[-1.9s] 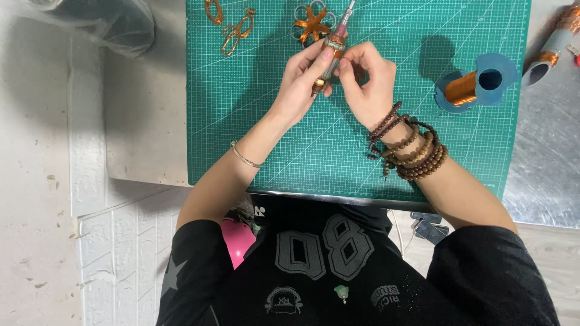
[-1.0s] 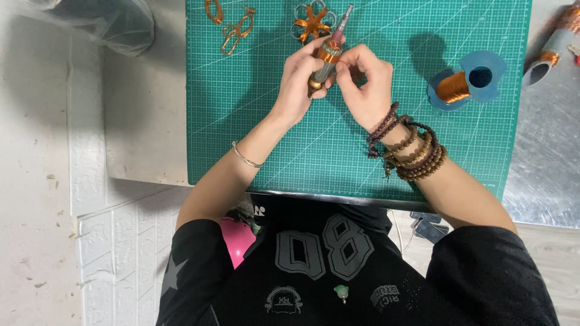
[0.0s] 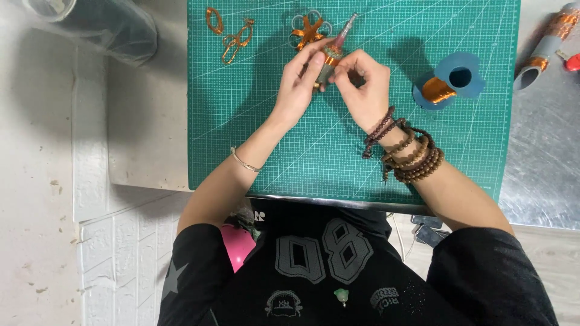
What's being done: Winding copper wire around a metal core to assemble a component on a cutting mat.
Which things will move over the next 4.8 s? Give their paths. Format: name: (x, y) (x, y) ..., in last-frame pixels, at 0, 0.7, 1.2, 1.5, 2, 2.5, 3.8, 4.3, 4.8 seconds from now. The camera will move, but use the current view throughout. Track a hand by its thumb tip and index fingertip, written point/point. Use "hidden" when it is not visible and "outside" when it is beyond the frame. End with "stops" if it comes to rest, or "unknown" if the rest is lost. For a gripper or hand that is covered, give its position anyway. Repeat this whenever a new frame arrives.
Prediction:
pointed metal core tool with copper winding: (332, 57) (328, 57) (330, 56) (330, 54) (322, 55) (326, 53) (331, 47) (350, 36) (349, 34)
left hand: (323, 57)/(337, 41) (332, 68)/(337, 51) (336, 69)/(341, 57) (327, 60)/(331, 40) (328, 64)/(329, 50) (325, 57)/(327, 38) (340, 55)/(336, 37) (348, 36)/(353, 20) (344, 43)/(353, 19)
right hand: (338, 67)/(337, 75) (340, 68)/(338, 73) (336, 64)/(338, 75) (339, 64)/(337, 69) (335, 65)/(332, 70) (335, 65)/(333, 70) (345, 61)/(342, 65) (358, 52)/(354, 51) (357, 36)/(358, 48)

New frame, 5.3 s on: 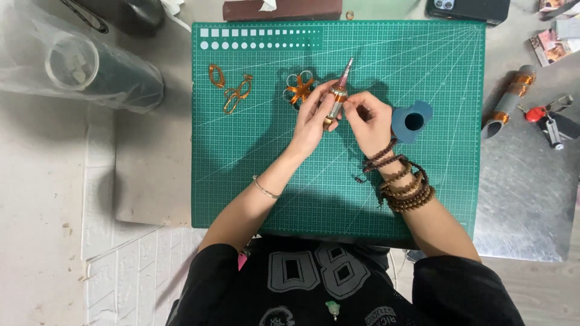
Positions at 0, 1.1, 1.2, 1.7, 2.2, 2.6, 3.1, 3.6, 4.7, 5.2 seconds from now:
pointed metal core tool with copper winding: (338, 96) (338, 96) (336, 95) (339, 95) (342, 97) (340, 98) (341, 98) (330, 93) (324, 90) (324, 91)
blue spool of copper wire: (409, 124) (409, 124) (409, 124) (409, 124) (409, 124) (409, 124) (409, 124) (409, 124) (413, 131) (425, 139)
left hand: (331, 96)/(340, 82) (330, 97)/(338, 84) (342, 103)/(340, 85) (338, 100)/(342, 82) (337, 99)/(343, 80) (341, 101)/(345, 84) (346, 105)/(347, 84) (332, 97)/(333, 79) (324, 93)/(331, 79) (323, 93)/(330, 81)
right hand: (344, 100)/(341, 107) (347, 101)/(343, 107) (349, 100)/(345, 108) (349, 102)/(347, 111) (348, 103)/(346, 114) (347, 105)/(344, 115) (350, 106)/(348, 114) (356, 111)/(357, 90) (422, 133)/(425, 123) (427, 133)/(450, 158)

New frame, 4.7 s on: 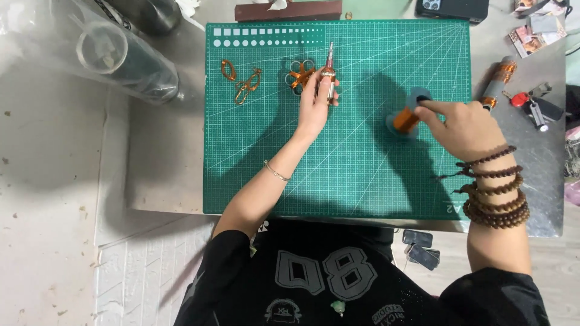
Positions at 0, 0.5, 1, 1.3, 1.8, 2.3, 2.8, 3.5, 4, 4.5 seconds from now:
blue spool of copper wire: (410, 116) (421, 121) (434, 125) stops
left hand: (328, 79)/(334, 68) (327, 79)/(333, 69) (326, 81)/(332, 72) (329, 80)/(333, 70) (323, 77)/(321, 63) (327, 75)/(327, 62) (334, 80)/(332, 64) (333, 85)/(338, 70) (336, 80)/(343, 72) (337, 83)/(337, 67)
right hand: (419, 110)/(421, 104) (423, 112)/(446, 135) (428, 122)/(449, 142) (422, 105)/(423, 123) (330, 80)/(330, 84) (333, 78)/(332, 85) (338, 82)/(337, 89) (338, 80)/(340, 90) stops

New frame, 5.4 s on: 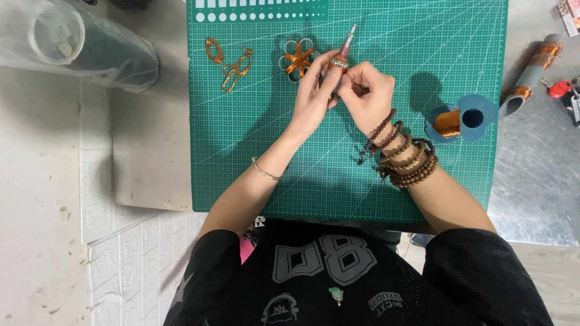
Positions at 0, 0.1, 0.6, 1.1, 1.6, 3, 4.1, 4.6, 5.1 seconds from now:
left hand: (338, 70)/(344, 54) (343, 74)/(343, 51) (335, 69)/(332, 43) (342, 74)/(339, 49) (330, 69)/(340, 48) (329, 67)/(338, 50) (331, 68)/(341, 52) (342, 73)/(341, 51) (344, 77)/(343, 57)

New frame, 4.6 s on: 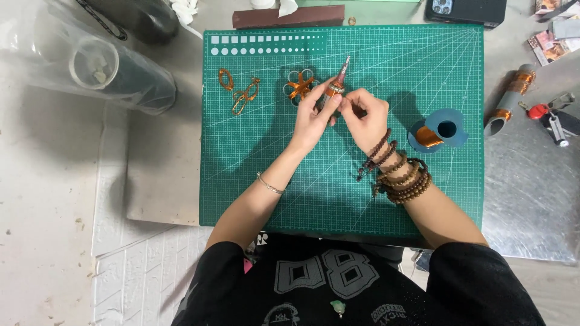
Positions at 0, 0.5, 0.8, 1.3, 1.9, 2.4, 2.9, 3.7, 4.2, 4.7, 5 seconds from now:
left hand: (339, 97)/(338, 78) (341, 100)/(340, 84) (337, 96)/(337, 80) (341, 100)/(337, 79) (322, 92)/(338, 82) (330, 91)/(345, 88) (338, 100)/(340, 88) (340, 99)/(339, 78) (334, 94)/(340, 80) (335, 95)/(336, 74) (330, 94)/(338, 82)

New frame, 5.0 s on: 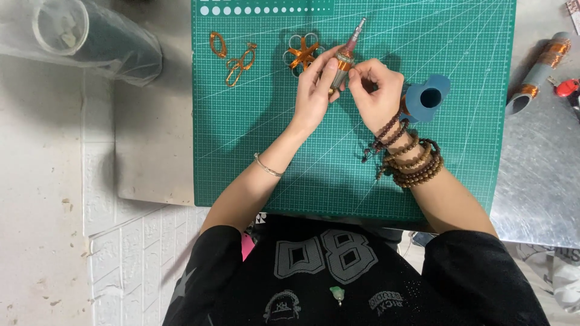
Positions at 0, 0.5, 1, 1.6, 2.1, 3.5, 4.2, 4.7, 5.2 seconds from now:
pointed metal core tool with copper winding: (344, 61) (344, 60) (343, 61) (343, 61) (344, 61) (300, 45) (280, 39) (282, 42) (320, 59)
blue spool of copper wire: (422, 101) (422, 101) (422, 101) (422, 101) (422, 101) (423, 135) (440, 135) (474, 127) (477, 129)
left hand: (337, 63)/(346, 49) (337, 62)/(347, 45) (340, 65)/(348, 48) (336, 62)/(346, 45) (349, 68)/(354, 55) (305, 50)/(312, 47) (285, 42)/(291, 37) (286, 45)/(292, 43) (322, 65)/(330, 46)
right hand: (352, 68)/(351, 82) (349, 68)/(349, 80) (352, 69)/(353, 82) (349, 68)/(350, 80) (350, 69)/(355, 85) (415, 134)/(431, 136) (434, 133)/(463, 148) (468, 128)/(494, 131) (326, 77)/(333, 68)

